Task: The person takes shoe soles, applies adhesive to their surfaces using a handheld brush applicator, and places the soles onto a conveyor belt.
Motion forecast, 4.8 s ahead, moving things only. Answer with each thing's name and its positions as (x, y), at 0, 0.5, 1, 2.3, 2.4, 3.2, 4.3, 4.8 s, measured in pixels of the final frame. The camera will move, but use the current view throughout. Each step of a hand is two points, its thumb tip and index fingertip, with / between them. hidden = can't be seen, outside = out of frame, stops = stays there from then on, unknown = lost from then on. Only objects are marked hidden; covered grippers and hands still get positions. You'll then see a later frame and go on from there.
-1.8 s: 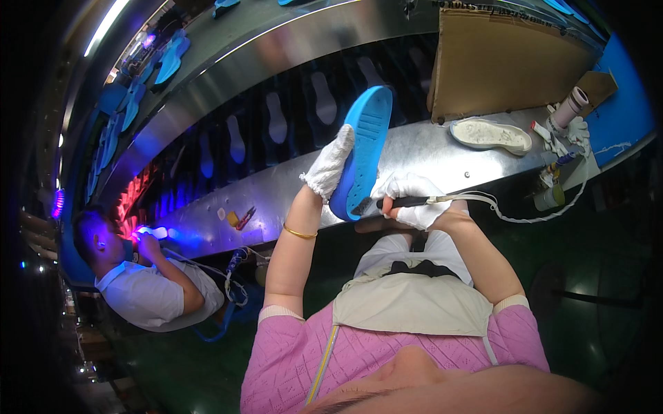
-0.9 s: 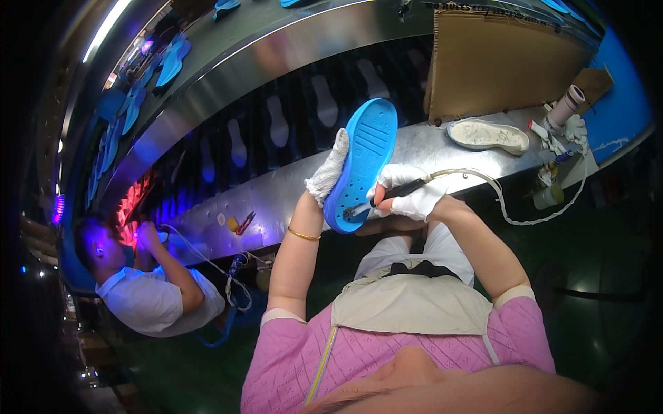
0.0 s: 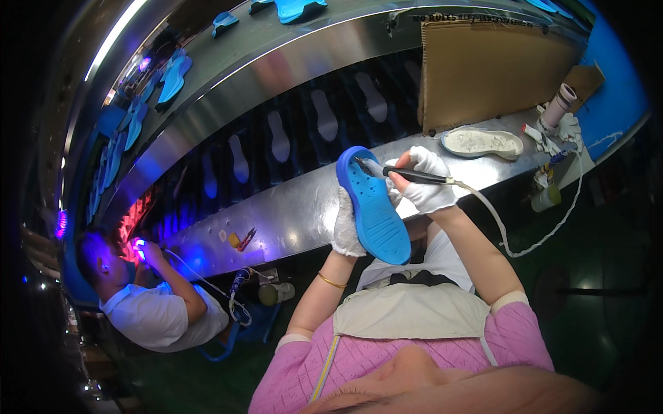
adhesive brush applicator with hose: (406, 174) (388, 220) (391, 217) (397, 210) (398, 206) (403, 199) (445, 195) (464, 176)
blue shoe sole: (373, 205) (358, 195) (343, 187) (334, 152) (335, 152) (393, 169) (388, 170) (385, 170)
left hand: (338, 187)/(374, 177) (326, 183)/(359, 168) (304, 174)/(345, 159) (299, 171)/(342, 144) (299, 168)/(343, 143) (365, 143)/(386, 158) (362, 160)/(393, 160) (366, 180)/(386, 161)
right hand: (390, 178)/(395, 169) (382, 217)/(378, 205) (381, 228)/(380, 219) (379, 217)/(381, 209) (379, 218)/(380, 210) (396, 215)/(394, 208) (428, 203)/(430, 194) (450, 186)/(452, 185)

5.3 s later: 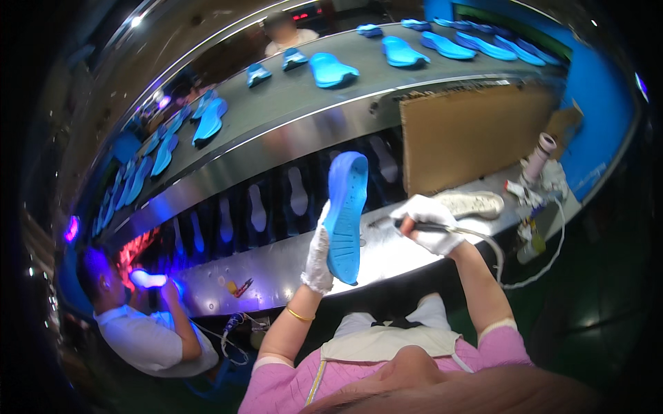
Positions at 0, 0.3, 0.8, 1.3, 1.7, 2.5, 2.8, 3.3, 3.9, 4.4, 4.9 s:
adhesive brush applicator with hose: (414, 225) (418, 201) (389, 185) (370, 194) (373, 196) (382, 208) (372, 233) (391, 258) (379, 239) (377, 226) (380, 218)
blue shoe sole: (345, 215) (262, 128) (270, 91) stops
blue shoe sole: (209, 120) (209, 120) (209, 120) (194, 133) (283, 244) (360, 242) (346, 246) (357, 243) (299, 191) (304, 179) (347, 192)
left hand: (319, 226)/(337, 204) (228, 131)/(276, 114) (233, 130)/(228, 116) (153, 148)/(165, 134) (233, 210)/(279, 191) (304, 220)/(344, 206) (294, 216)/(339, 210) (321, 231)/(363, 231) (260, 208)/(322, 172) (260, 201)/(331, 169) (340, 169)/(351, 179)
right hand: (411, 229)/(410, 227) (411, 210)/(414, 204) (378, 194)/(383, 183) (362, 201)/(367, 190) (361, 200)/(368, 192) (364, 213)/(368, 203) (360, 246)/(360, 231) (382, 265)/(382, 260) (365, 246)/(364, 239) (374, 235)/(373, 228) (370, 241)/(367, 231)

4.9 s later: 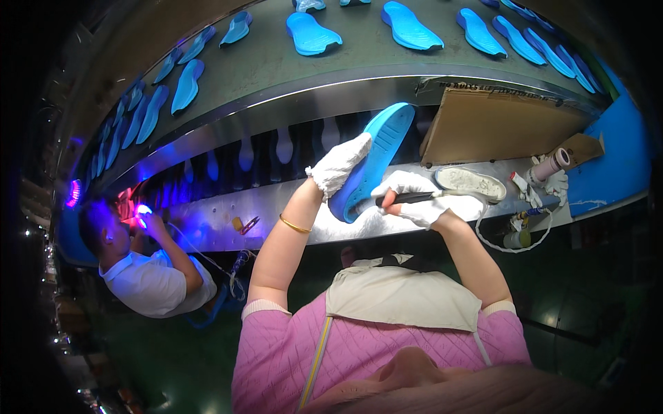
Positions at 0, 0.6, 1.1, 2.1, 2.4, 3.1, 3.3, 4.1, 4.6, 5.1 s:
adhesive brush applicator with hose: (400, 199) (415, 191) (423, 169) (396, 202) (410, 191) (396, 211) (395, 221) (392, 212) (409, 199) (397, 231)
blue shoe sole: (371, 162) (351, 152) (373, 188) (356, 169) (358, 165) (352, 145) (353, 144) (385, 160) (396, 181) (380, 150)
left hand: (369, 139)/(375, 146) (335, 131)/(357, 136) (354, 174)/(381, 167) (319, 152)/(362, 145) (312, 159)/(364, 144) (312, 162)/(366, 143) (312, 154)/(364, 137) (356, 137)/(382, 152) (383, 149)/(398, 171) (345, 144)/(393, 149)
right hand: (387, 217)/(386, 208) (407, 208)/(409, 200) (407, 166)/(416, 162) (383, 209)/(388, 199) (398, 196)/(401, 191) (380, 217)/(381, 210) (384, 225)/(384, 220) (384, 220)/(384, 215) (400, 212)/(400, 205) (383, 234)/(385, 226)

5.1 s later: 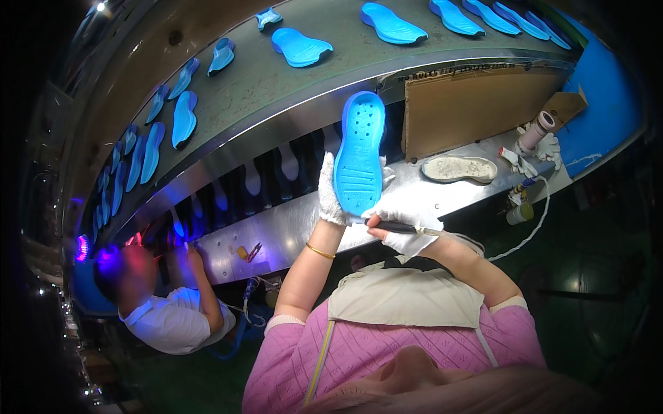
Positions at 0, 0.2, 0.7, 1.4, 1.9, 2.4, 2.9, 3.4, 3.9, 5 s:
adhesive brush applicator with hose: (387, 226) (399, 187) (412, 150) (427, 151) (426, 127) (429, 124) (423, 153) (404, 179) (415, 173) (380, 212)
blue shoe sole: (360, 153) (365, 162) (363, 188) (356, 191) (357, 192) (343, 180) (246, 68) stops
blue shoe sole: (184, 118) (184, 118) (184, 118) (184, 118) (184, 118) (184, 118) (184, 118) (191, 112) (243, 211) (359, 205)
left hand: (326, 154)/(373, 150) (332, 161)/(369, 156) (328, 182)/(376, 181) (320, 192)/(371, 184) (323, 196)/(370, 185) (310, 189)/(358, 176) (232, 99)/(269, 76) (195, 142)/(191, 137) (158, 169)/(183, 199) (315, 175)/(358, 165)
right hand: (375, 231)/(375, 223) (386, 191)/(389, 185) (397, 158)/(400, 149) (413, 155)/(420, 146) (418, 128)/(422, 120) (435, 124)/(432, 118) (431, 151)/(435, 145) (394, 186)/(397, 176) (408, 174)/(413, 166) (372, 211)/(372, 203)

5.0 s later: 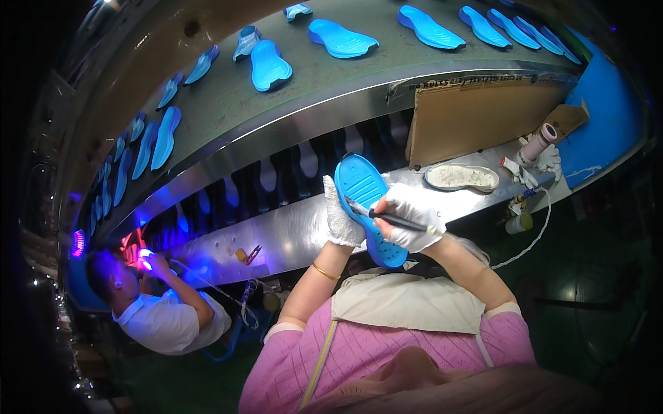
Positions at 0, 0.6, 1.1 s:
adhesive brush applicator with hose: (390, 217) (401, 232) (398, 220)
blue shoe sole: (370, 210) (369, 209) (330, 177)
left hand: (324, 178)/(366, 170) (336, 198)/(375, 192) (286, 188)/(348, 152)
right hand: (382, 216)/(382, 208) (396, 236)/(395, 230) (388, 229)/(389, 223)

